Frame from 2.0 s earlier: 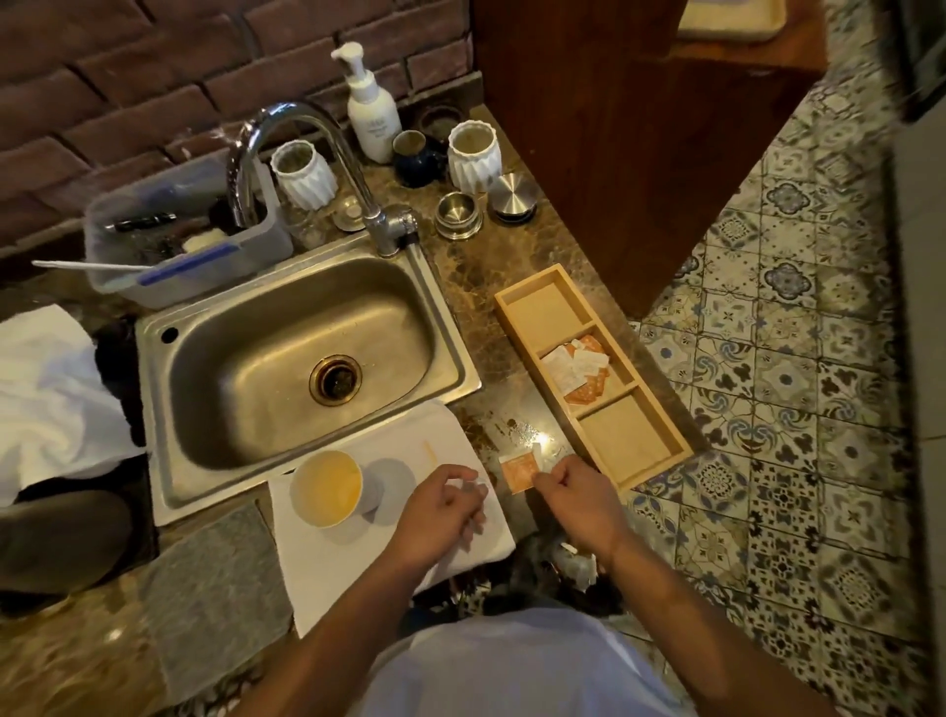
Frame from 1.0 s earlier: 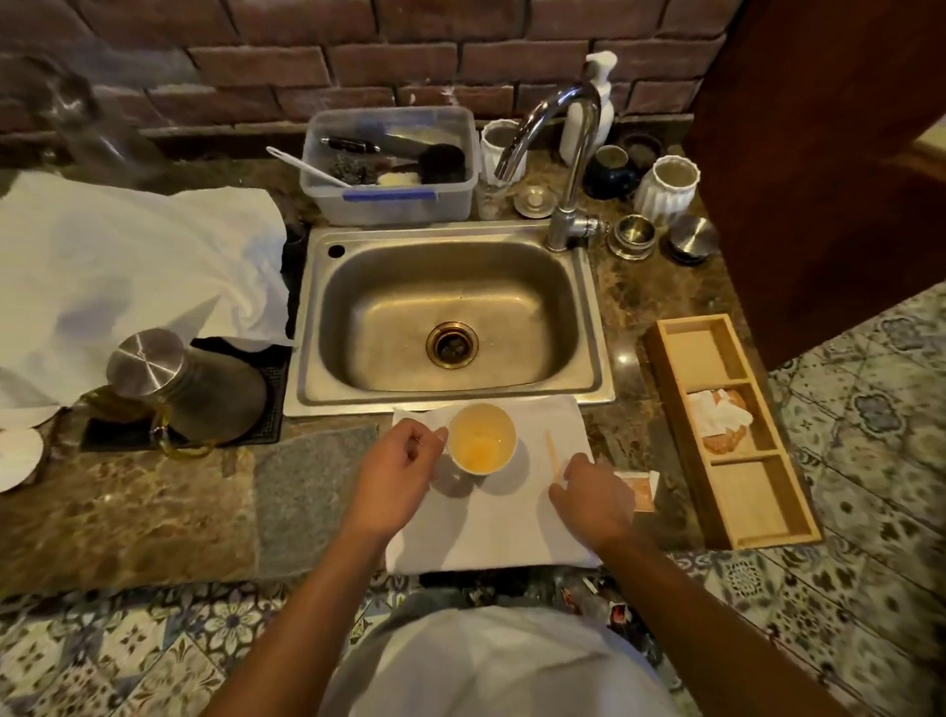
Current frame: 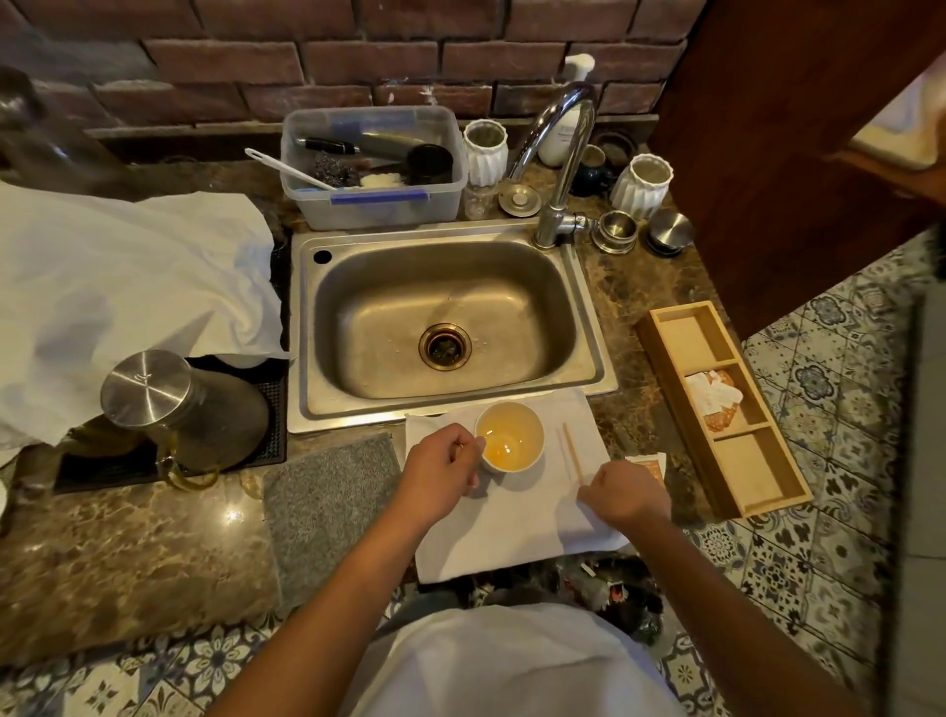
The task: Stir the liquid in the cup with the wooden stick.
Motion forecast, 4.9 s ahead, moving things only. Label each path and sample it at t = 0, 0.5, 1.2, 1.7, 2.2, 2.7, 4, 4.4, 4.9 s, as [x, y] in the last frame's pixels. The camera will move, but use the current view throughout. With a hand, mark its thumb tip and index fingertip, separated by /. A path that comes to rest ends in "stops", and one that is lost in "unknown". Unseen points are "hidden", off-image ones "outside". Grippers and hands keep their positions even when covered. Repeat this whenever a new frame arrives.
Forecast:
wooden stir stick: [572, 454] [585, 380] [551, 394] [540, 424] [545, 434] [535, 439] [517, 449] [516, 429] [503, 442]
right hand: [579, 487]/[594, 497] [584, 426]/[580, 422] [563, 423]/[546, 405] [576, 399]/[567, 401] [575, 424]/[569, 419] [558, 422]/[559, 420] [520, 439]/[524, 442] [526, 416]/[531, 421] [515, 433]/[517, 437]

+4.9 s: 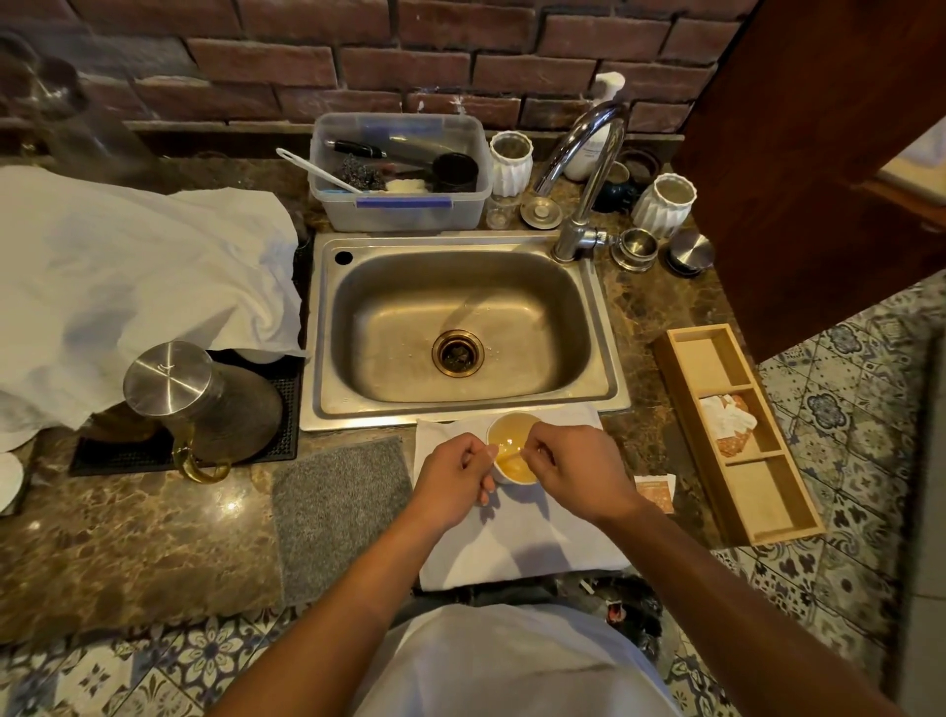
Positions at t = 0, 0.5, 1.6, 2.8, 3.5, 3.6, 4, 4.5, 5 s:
right hand: [527, 446]/[529, 450] [535, 448]/[538, 454] [542, 439]/[551, 446] [534, 441]/[540, 448] [533, 431]/[539, 437] [530, 438]/[537, 445] [536, 434]/[544, 435] [540, 441]/[547, 439] [530, 453]/[536, 451]

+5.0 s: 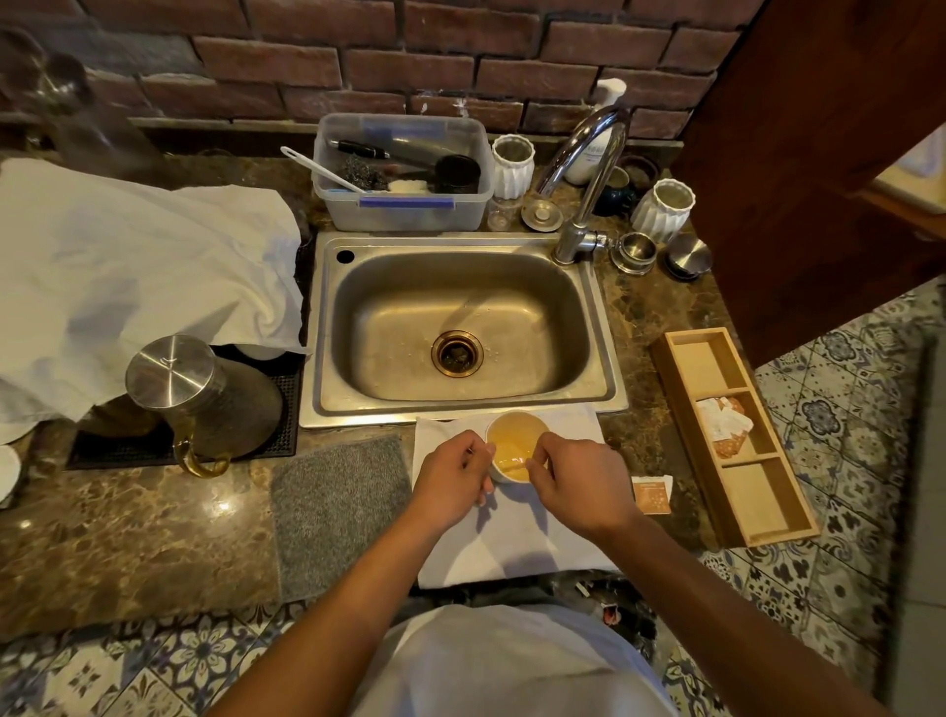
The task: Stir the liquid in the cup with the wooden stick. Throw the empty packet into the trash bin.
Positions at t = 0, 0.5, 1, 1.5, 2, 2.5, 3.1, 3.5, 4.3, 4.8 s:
wooden stir stick: [519, 464] [511, 455] [506, 446] [535, 463] [592, 462] [597, 431] [570, 457] [565, 463] [571, 451] [571, 451]
left hand: [489, 446]/[485, 471] [488, 445]/[487, 467] [488, 445]/[490, 468] [489, 444]/[484, 470] [491, 445]/[486, 472] [491, 446]/[489, 472] [490, 446]/[491, 472] [489, 446]/[488, 472] [491, 444]/[489, 473] [629, 430]/[628, 431]
right hand: [529, 450]/[536, 449] [521, 446]/[527, 446] [518, 432]/[524, 435] [561, 449]/[575, 464] [635, 469]/[644, 493] [643, 473]/[628, 485] [589, 503]/[582, 505] [576, 512]/[582, 529] [590, 495]/[590, 515] [680, 495]/[676, 508]

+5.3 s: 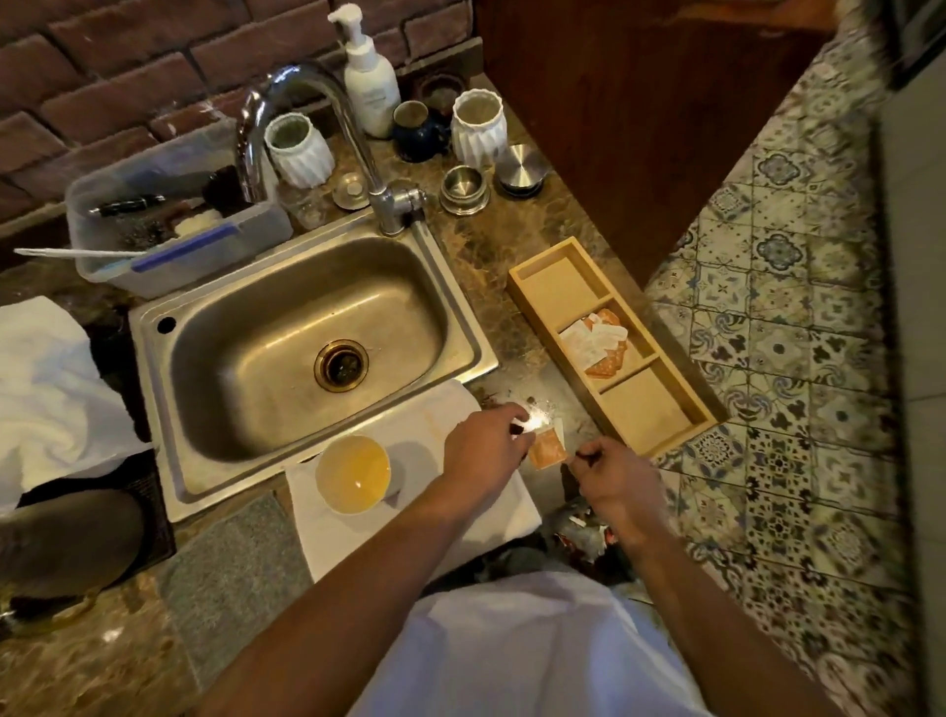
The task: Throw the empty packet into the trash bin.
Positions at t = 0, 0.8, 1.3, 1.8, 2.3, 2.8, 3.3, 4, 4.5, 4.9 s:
orange powder packet: [545, 446] [548, 455] [539, 465] [530, 469] [516, 462] [522, 457] [517, 473] [477, 543] [555, 613] [631, 652]
torn white packet strip: [560, 433] [560, 433] [560, 433] [553, 426] [553, 438] [570, 435] [554, 469] [532, 560] [616, 643] [703, 691]
left hand: [534, 429]/[527, 412] [549, 439]/[533, 431] [535, 454]/[526, 457] [524, 457]/[520, 457] [507, 449]/[497, 462] [512, 447]/[511, 463] [503, 469]/[498, 481] [462, 535]/[458, 549] [540, 608]/[540, 619] [613, 652]/[619, 671]
right hand: [567, 453]/[576, 453] [584, 458]/[578, 457] [564, 440]/[570, 438] [552, 434]/[554, 404] [553, 434]/[559, 431] [561, 440]/[565, 442] [558, 469]/[556, 469] [536, 558]/[539, 562] [622, 647]/[611, 653] [715, 712]/[700, 702]

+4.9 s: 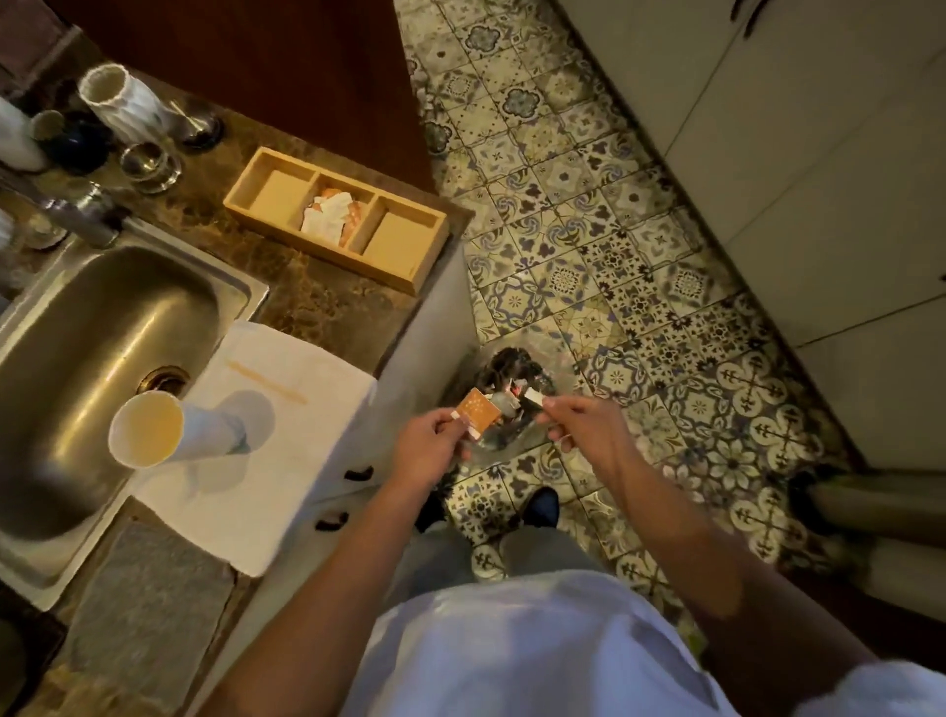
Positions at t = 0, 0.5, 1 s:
orange powder packet: [477, 411] [504, 395] [493, 383]
left hand: [464, 419]/[474, 428] [490, 399]/[495, 411] [482, 387]/[482, 394]
right hand: [548, 404]/[543, 409] [564, 411]/[559, 417] [534, 388]/[532, 395]

